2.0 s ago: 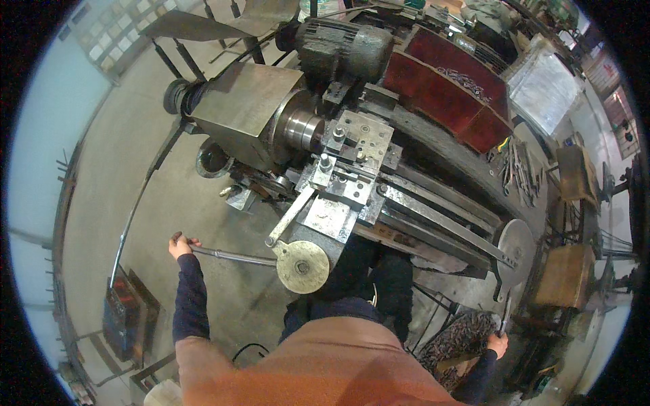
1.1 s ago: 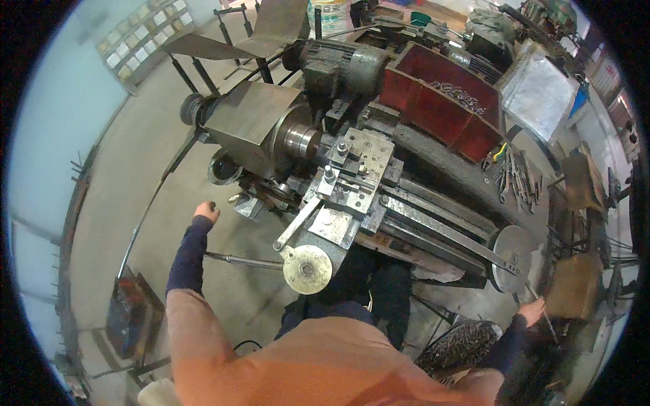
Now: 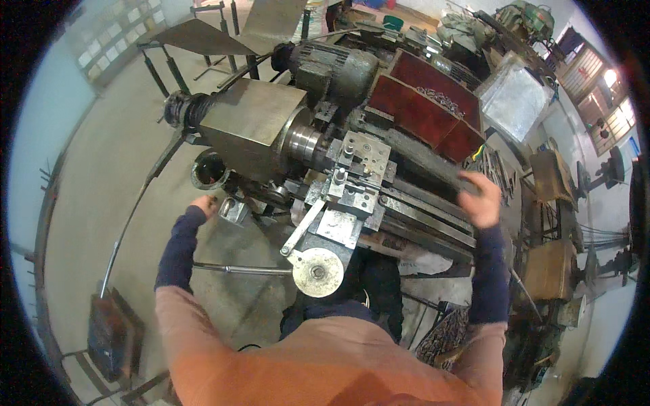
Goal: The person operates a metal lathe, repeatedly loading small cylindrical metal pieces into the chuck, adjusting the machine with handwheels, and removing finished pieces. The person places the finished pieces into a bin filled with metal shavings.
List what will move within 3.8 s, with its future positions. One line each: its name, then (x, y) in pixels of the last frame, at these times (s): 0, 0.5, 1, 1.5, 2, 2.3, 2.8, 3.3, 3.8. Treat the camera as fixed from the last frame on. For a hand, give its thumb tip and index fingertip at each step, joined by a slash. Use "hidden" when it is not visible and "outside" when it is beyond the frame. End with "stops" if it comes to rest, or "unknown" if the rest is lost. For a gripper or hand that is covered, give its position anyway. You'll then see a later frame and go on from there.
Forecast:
long steel collet lever: (140, 198) (144, 221) (165, 218) stops
small hollow metal cylinder: hidden (321, 145) (344, 164) (370, 228) (372, 237) (371, 234) (441, 140) hidden hidden
left hand: (215, 207)/(211, 200) (140, 236)/(133, 243) (197, 225)/(190, 226) (366, 225)/(366, 234) (363, 229)/(371, 247) (362, 228)/(371, 249) (283, 222)/(291, 232) (244, 202)/(248, 201) (264, 178)/(267, 175)
right hand: (463, 196)/(463, 176) (323, 155)/(325, 147) (355, 177)/(342, 162) (380, 263)/(375, 242) (379, 264)/(377, 245) (380, 263)/(375, 245) (438, 169)/(441, 147) (451, 266)/(461, 251) (457, 368)/(459, 368)

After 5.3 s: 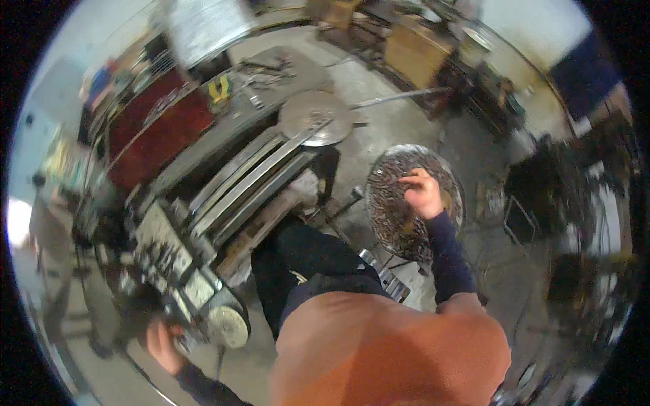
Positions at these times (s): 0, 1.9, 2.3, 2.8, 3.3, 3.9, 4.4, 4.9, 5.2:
long steel collet lever: (147, 381) (147, 381) (147, 381) (147, 381) (147, 381) (147, 381) (147, 381) (166, 405) (187, 403)
small hollow metal cylinder: (404, 181) (206, 277) (207, 283) (207, 287) (208, 285) (202, 288) (208, 286) (133, 262) (144, 259)
left hand: (161, 323)/(161, 315) (199, 283)/(219, 281) (208, 286)/(211, 284) (211, 296)/(207, 288) (211, 296)/(205, 284) (204, 298)/(203, 286) (209, 297)/(206, 284) (167, 396)/(161, 391) outside
right hand: (406, 195)/(402, 182) (240, 286)/(210, 286) (238, 293)/(212, 291) (236, 295)/(218, 286) (235, 295)/(224, 282) (231, 299)/(219, 286) (237, 287)/(219, 288) (147, 259)/(141, 259) (148, 258)/(146, 253)

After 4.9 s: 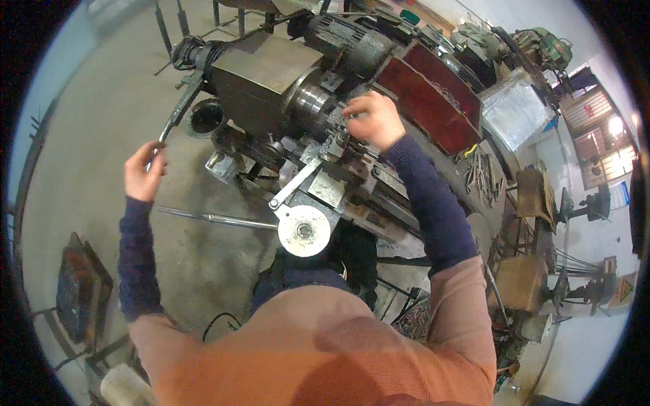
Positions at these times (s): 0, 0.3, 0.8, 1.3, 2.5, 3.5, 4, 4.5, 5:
steel feed lever on a pale round disc: (219, 218) (219, 218) (219, 218) (219, 218) (226, 216) (236, 210) (238, 214) (249, 216) (249, 216)
steel feed lever on a large grey wheel: (497, 294) (497, 294) (497, 294) (497, 294) (495, 295) (465, 304) (473, 301) (493, 300) (493, 300)
long steel collet lever: (152, 159) (147, 179) (141, 173) (123, 137) (133, 144) stops
small hollow metal cylinder: (343, 108) (328, 112) (325, 113) (327, 111) hidden hidden hidden hidden hidden
left hand: (161, 156)/(163, 146) (133, 202)/(132, 196) (130, 196)/(126, 192) (117, 155)/(117, 145) (161, 201)/(165, 201) (153, 201)/(159, 194) (152, 204)/(157, 204) (201, 165)/(197, 159) (220, 167)/(215, 163)
right hand: (354, 127)/(346, 117) (333, 118)/(333, 113) (329, 121)/(330, 118) (334, 119)/(329, 110) (484, 286)/(489, 285) (457, 309)/(462, 309) (467, 302)/(474, 302) (476, 290)/(489, 286) (464, 287)/(467, 282)

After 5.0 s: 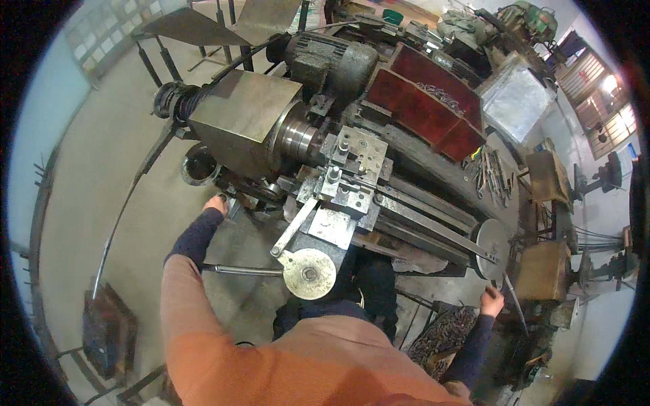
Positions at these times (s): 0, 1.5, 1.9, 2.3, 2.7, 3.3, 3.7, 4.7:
small hollow metal cylinder: hidden (335, 226) (345, 230) (276, 148) (245, 115) hidden hidden hidden
left hand: (224, 206)/(218, 203) (303, 238)/(308, 211) (342, 247)/(346, 228) (276, 159)/(276, 146) (249, 120)/(244, 110) (226, 226)/(229, 203) (227, 207)/(228, 188) (239, 221)/(245, 202)
right hand: (485, 292)/(488, 287) (365, 251)/(338, 236) (374, 256)/(349, 241) (390, 249)/(369, 227) (428, 257)/(405, 237) (452, 303)/(452, 290) (464, 370)/(463, 368) (463, 346)/(472, 332)

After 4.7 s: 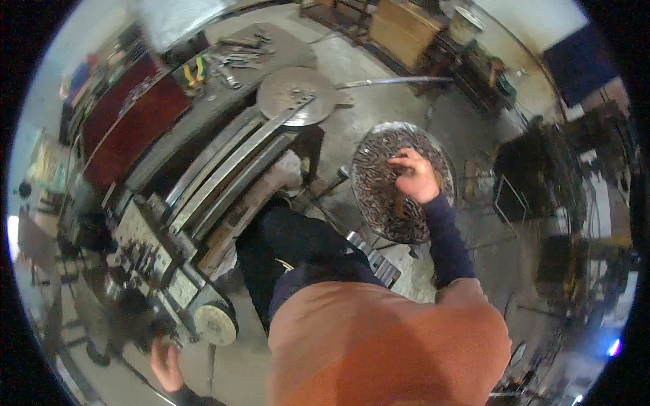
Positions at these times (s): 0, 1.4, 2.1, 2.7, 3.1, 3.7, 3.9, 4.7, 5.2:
small hollow metal cylinder: (394, 159) (188, 273) (168, 304) (169, 310) (168, 305) (163, 294) (170, 296) (176, 293) (177, 290)
left hand: (172, 349)/(161, 336) (189, 281)/(196, 274) (166, 310)/(183, 309) (167, 312)/(180, 307) (168, 309)/(183, 305) (166, 309)/(175, 299) (166, 309)/(175, 298) (173, 299)/(190, 300) (173, 297)/(192, 295)
right hand: (400, 178)/(389, 161) (226, 280)/(195, 279) (203, 305)/(172, 311) (201, 313)/(170, 320) (196, 321)/(174, 308) (196, 305)/(172, 298) (205, 304)/(176, 298) (203, 308)/(185, 291) (204, 298)/(182, 293)

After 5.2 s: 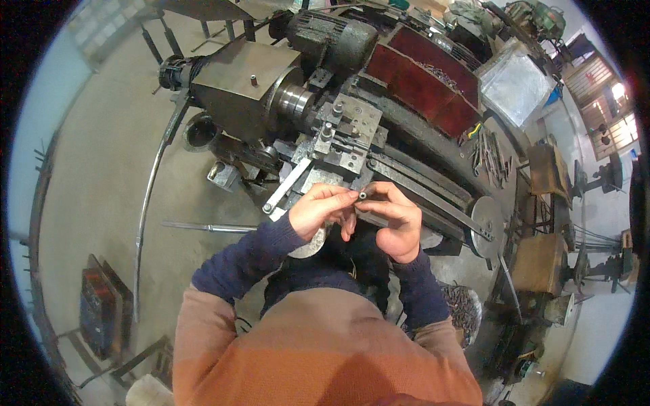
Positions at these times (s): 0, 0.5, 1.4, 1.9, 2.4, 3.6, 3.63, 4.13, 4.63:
small hollow metal cylinder: (363, 196) (355, 201) (357, 205) (359, 207) (353, 212) (344, 204) (343, 203) (336, 198) (346, 199)
left hand: (353, 192)/(357, 211) (352, 202)/(347, 208) (349, 195)/(345, 212) (353, 202)/(350, 216) (351, 210)/(350, 218) (340, 204)/(339, 208) (339, 203)/(339, 207) (328, 193)/(330, 206) (340, 205)/(337, 210)
right hand: (370, 230)/(362, 203) (364, 236)/(353, 211) (369, 244)/(357, 215) (367, 241)/(357, 215) (365, 240)/(359, 218) (357, 237)/(345, 214) (357, 236)/(345, 213) (356, 234)/(343, 207) (363, 236)/(346, 208)

